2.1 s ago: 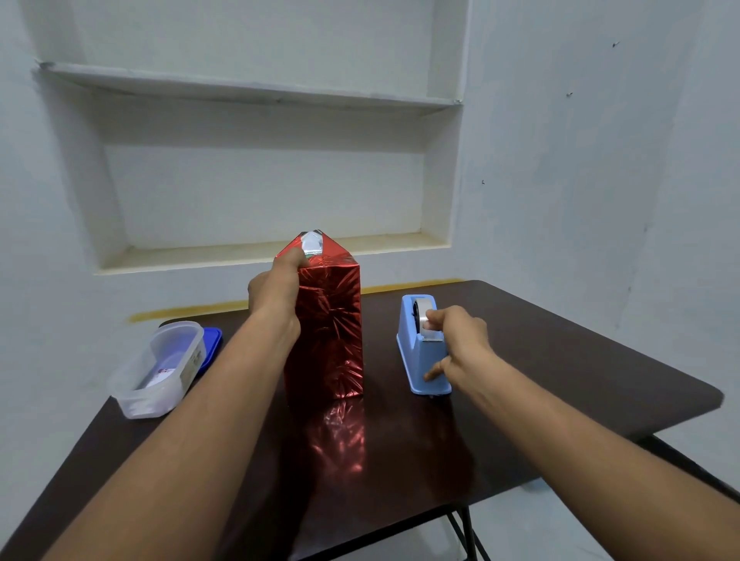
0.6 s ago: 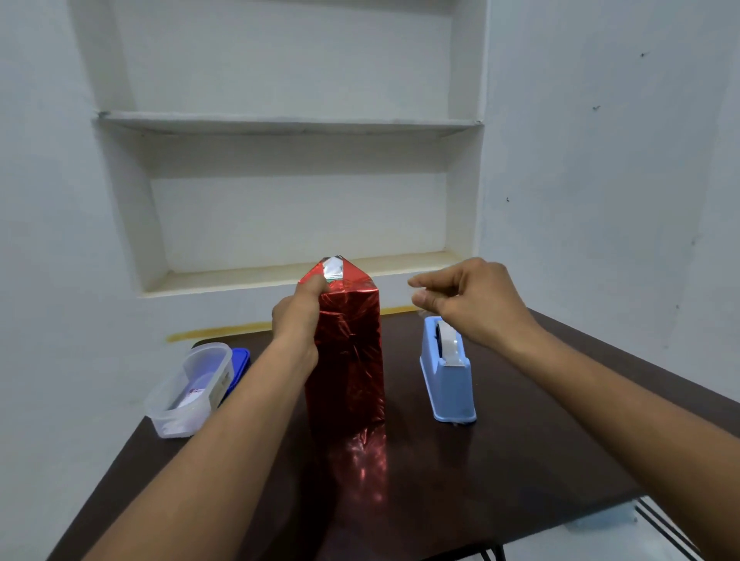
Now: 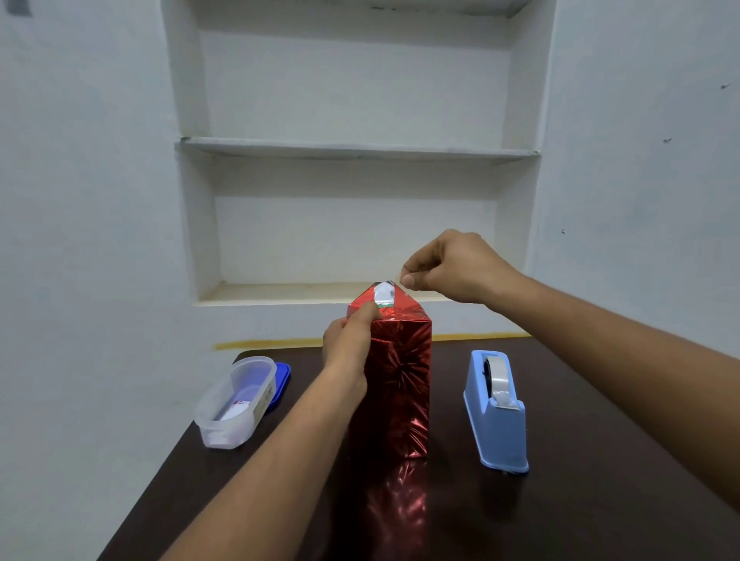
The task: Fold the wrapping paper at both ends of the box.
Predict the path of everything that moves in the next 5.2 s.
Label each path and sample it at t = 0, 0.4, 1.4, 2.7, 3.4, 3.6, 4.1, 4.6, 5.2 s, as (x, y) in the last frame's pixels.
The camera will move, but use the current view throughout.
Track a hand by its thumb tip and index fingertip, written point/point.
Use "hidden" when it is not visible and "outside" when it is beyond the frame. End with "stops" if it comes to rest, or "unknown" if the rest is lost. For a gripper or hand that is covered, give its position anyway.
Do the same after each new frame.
box wrapped in red foil paper: (394, 372) (395, 374) (393, 377) (390, 375) (378, 379) (381, 383) (377, 374) (376, 374) (379, 381)
left hand: (384, 307)/(372, 318) (379, 310)/(370, 320) (387, 298)/(385, 312) (362, 310)/(368, 315) (366, 307)/(358, 313) (356, 297)/(358, 314) (386, 312)/(383, 303) (395, 302)/(394, 298) (389, 309)/(389, 302)
right hand: (404, 278)/(401, 273) (379, 293)/(383, 293) (376, 308)/(380, 300) (400, 307)/(396, 299) (360, 311)/(362, 321) (349, 349)/(356, 322) (403, 346)/(378, 331) (396, 314)/(387, 286) (391, 294)/(393, 285)

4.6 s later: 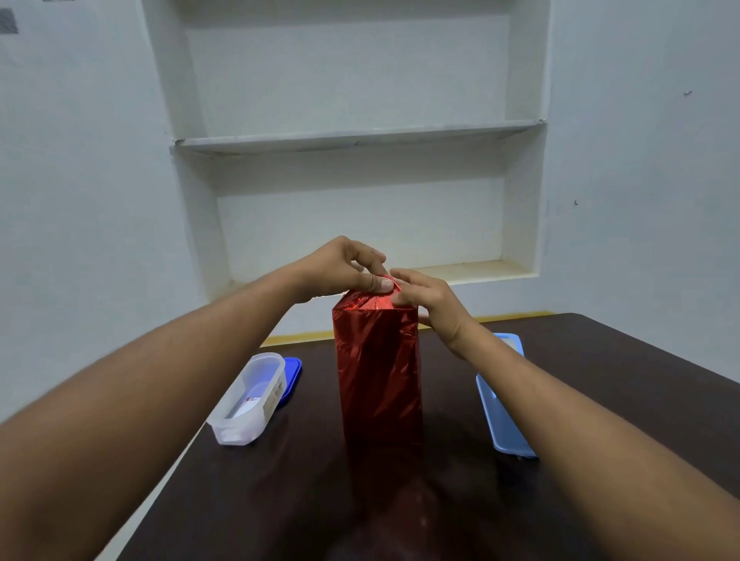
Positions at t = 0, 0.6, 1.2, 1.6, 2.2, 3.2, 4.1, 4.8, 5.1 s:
left hand: (392, 289)/(392, 285) (388, 297)/(388, 289) (366, 304)/(366, 290) (362, 304)/(361, 291) (365, 305)/(363, 299) (363, 306)/(361, 300) (361, 307)/(357, 300) (360, 307)/(356, 293) (361, 305)/(355, 292)
right hand: (393, 301)/(385, 274) (388, 281)/(392, 272) (391, 290)/(392, 265) (389, 304)/(387, 279) (440, 296)/(426, 287) (506, 371)/(505, 362) (523, 410)/(519, 429) (417, 281)/(413, 281) (377, 270)/(376, 267)

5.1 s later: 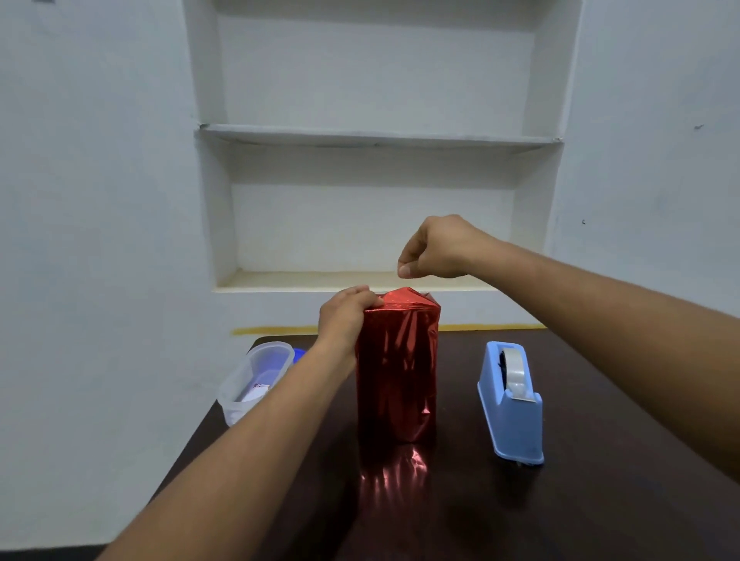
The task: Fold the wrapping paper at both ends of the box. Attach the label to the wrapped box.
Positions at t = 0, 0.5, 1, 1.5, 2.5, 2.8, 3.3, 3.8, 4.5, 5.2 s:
box wrapped in red foil paper: (398, 365) (399, 366) (398, 367) (399, 365) (400, 367) (399, 369) (399, 370) (400, 369) (389, 397) (386, 411)
left hand: (382, 303)/(377, 289) (382, 302)/(376, 290) (379, 303)/(374, 290) (383, 284)/(376, 303) (366, 296)/(373, 304) (379, 282)/(375, 300) (383, 291)/(377, 302) (388, 322)/(363, 282) (360, 364)/(370, 372) (349, 374)/(356, 377)
right hand: (402, 270)/(400, 267) (393, 285)/(387, 288) (387, 293)/(386, 293) (390, 293)/(388, 289) (414, 293)/(398, 279) (397, 293)/(392, 286) (395, 299)/(388, 286) (419, 296)/(428, 278) (408, 364)/(395, 369) (400, 355)/(397, 357)

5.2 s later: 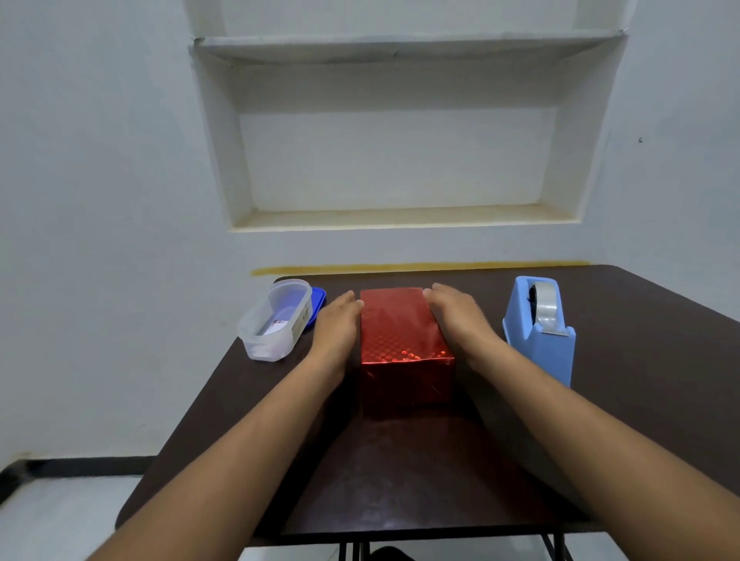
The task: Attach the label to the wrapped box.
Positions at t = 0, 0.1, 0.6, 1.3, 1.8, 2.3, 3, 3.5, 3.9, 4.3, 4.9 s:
white floral gift label: hidden hidden hidden (281, 311) (281, 285) (273, 296) (264, 298) (262, 300) (264, 300) (255, 303) (249, 298)
white backing paper: hidden hidden hidden hidden hidden hidden hidden hidden hidden (311, 283) (327, 355)
left hand: (365, 309)/(372, 312) (349, 295)/(356, 288) (272, 320)/(290, 309) (280, 323)/(287, 303) (277, 279)/(270, 270) (278, 297)/(288, 294) (270, 303)/(283, 295) (270, 309)/(282, 300) (275, 304)/(286, 300) (245, 313)/(242, 321) (224, 292)/(227, 310)
right hand: (419, 289)/(416, 292) (413, 277)/(412, 264) (298, 322)/(290, 310) (307, 321)/(305, 310) (292, 296)/(292, 284) (288, 296)/(276, 286) (282, 299)/(274, 285) (281, 302)/(274, 290) (273, 304)/(271, 295) (325, 271)/(313, 284) (329, 283)/(311, 282)

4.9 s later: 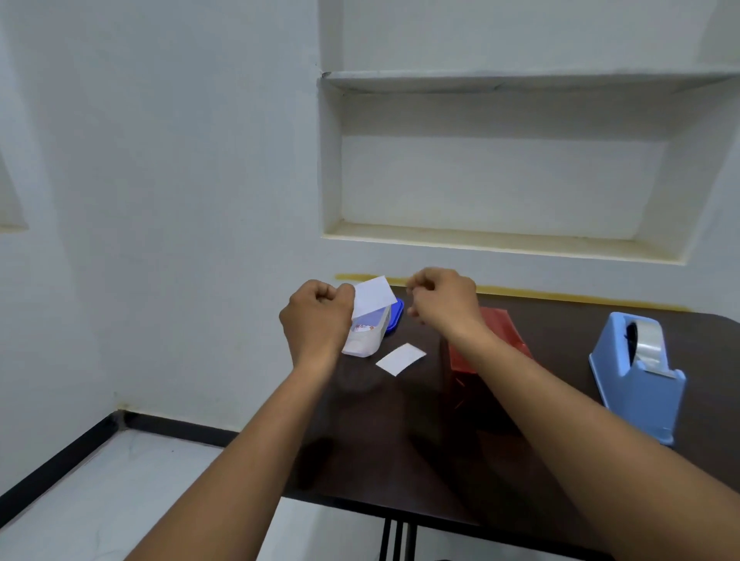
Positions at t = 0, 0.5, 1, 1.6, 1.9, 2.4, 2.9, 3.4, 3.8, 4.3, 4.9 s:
clear plastic container: (364, 330) (364, 330) (364, 330) (364, 330) (364, 330) (364, 330) (364, 330) (346, 305) (326, 302) (349, 270) (400, 243)
blue oval lid: (394, 315) (394, 315) (394, 315) (394, 315) (394, 315) (394, 315) (394, 315) (394, 315) (377, 310) (376, 267) (423, 244)
white floral gift label: (372, 296) (471, 265) (490, 293) (485, 317) (481, 315) (479, 316) (472, 312) stops
left hand: (340, 289)/(341, 305) (438, 266)/(434, 263) (473, 292)/(462, 294) (471, 314)/(456, 312) (459, 307)/(453, 313) (452, 304)/(451, 307) (364, 288)/(366, 281) (339, 297)/(338, 304) (333, 278)/(332, 296) (345, 229)/(341, 249) (396, 205)/(384, 203)
right hand: (426, 294)/(409, 291) (470, 267)/(465, 271) (500, 304)/(506, 302) (488, 317)/(505, 309) (493, 306)/(497, 315) (501, 314)/(505, 310) (447, 292)/(434, 286) (397, 298)/(406, 303) (364, 313)/(387, 311) (348, 239)/(367, 234) (402, 208)/(416, 197)

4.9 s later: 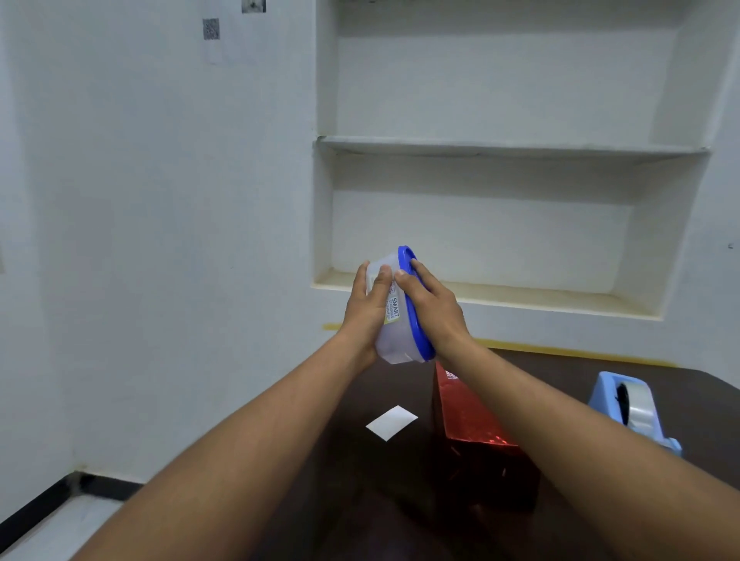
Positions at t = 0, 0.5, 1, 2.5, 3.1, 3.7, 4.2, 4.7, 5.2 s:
clear plastic container: (395, 310) (416, 306) (438, 327) (382, 358) (365, 365) (377, 367) (377, 367) (377, 367) hidden
blue oval lid: (415, 304) (436, 297) (441, 301) (384, 326) (369, 344) (357, 338) (357, 338) (357, 338) hidden
light blue tape dispenser: (630, 414) (630, 414) (630, 414) (630, 414) (630, 414) (630, 414) (612, 440) (632, 436) outside
left hand: (389, 266)/(376, 261) (435, 260)/(422, 262) (431, 246)/(444, 274) (369, 319)/(370, 336) (354, 342)/(350, 347) (433, 309)/(438, 310) (642, 361)/(613, 371) (673, 363)/(642, 376) outside
right hand: (395, 271)/(408, 258) (433, 262)/(435, 256) (467, 243)/(443, 279) (395, 321)/(393, 333) (381, 350)/(381, 352) (472, 310)/(466, 310) (623, 440)/(682, 398) (680, 464)/(702, 457) outside

